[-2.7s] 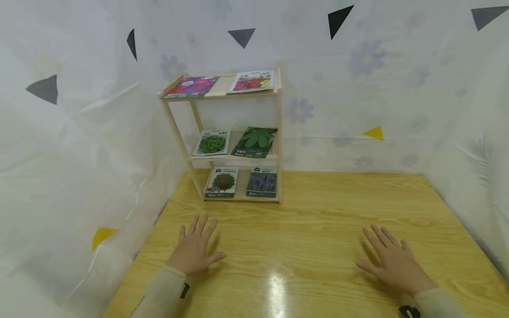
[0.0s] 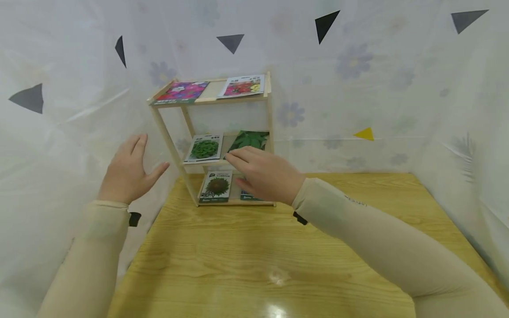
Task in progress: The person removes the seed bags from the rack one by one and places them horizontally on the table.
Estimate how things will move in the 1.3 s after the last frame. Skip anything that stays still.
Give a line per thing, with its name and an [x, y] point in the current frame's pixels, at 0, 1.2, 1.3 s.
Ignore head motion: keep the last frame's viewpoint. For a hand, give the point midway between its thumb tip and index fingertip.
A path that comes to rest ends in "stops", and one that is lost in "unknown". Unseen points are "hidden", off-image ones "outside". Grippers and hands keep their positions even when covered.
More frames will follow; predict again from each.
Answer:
left hand: [159, 149] [164, 109] [166, 109]
right hand: [231, 169] [190, 109] [189, 106]

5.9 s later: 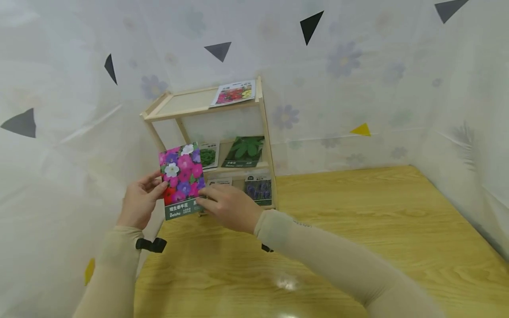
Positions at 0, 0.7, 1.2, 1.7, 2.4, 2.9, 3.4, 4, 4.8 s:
pink and purple petunia seed bag: [183, 179] [198, 217] [205, 231] [210, 245] [205, 254] stops
left hand: [168, 175] [184, 210] [193, 225] [199, 239] [198, 247] stops
right hand: [202, 206] [213, 243] [218, 257] [219, 267] [216, 278] [213, 278] [214, 277] stops

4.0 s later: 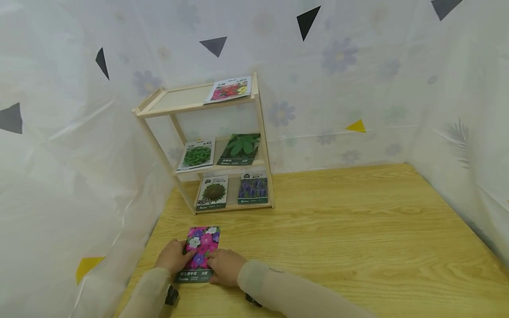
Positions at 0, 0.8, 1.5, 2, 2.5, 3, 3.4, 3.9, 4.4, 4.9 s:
left hand: [194, 249] [192, 248] [193, 248] [191, 243] [192, 224] [199, 207] [204, 179] [206, 134] [220, 103] [226, 96]
right hand: [209, 275] [210, 274] [209, 272] [213, 265] [219, 247] [235, 214] [249, 173] [249, 127] [236, 97] [234, 97]

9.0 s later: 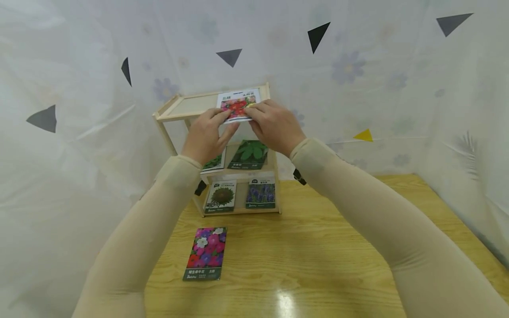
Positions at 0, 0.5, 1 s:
left hand: [237, 117] [237, 124] [234, 130]
right hand: [248, 117] [251, 121] [250, 128]

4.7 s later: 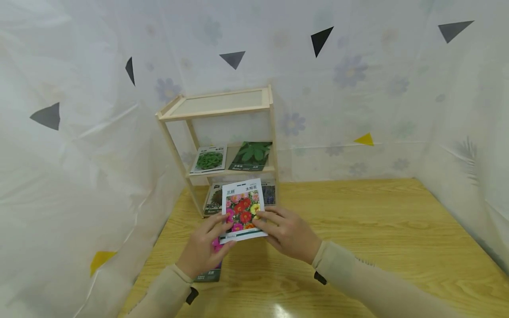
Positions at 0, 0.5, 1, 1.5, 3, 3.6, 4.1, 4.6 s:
white seed bag with red and yellow flowers: [243, 210] [243, 222] [243, 229] [243, 238] [242, 252] stops
left hand: [237, 232] [238, 243] [239, 249] [239, 257] [238, 276] [236, 275] [235, 275] [234, 269]
right hand: [259, 228] [259, 239] [258, 250] [255, 256] [256, 271] stops

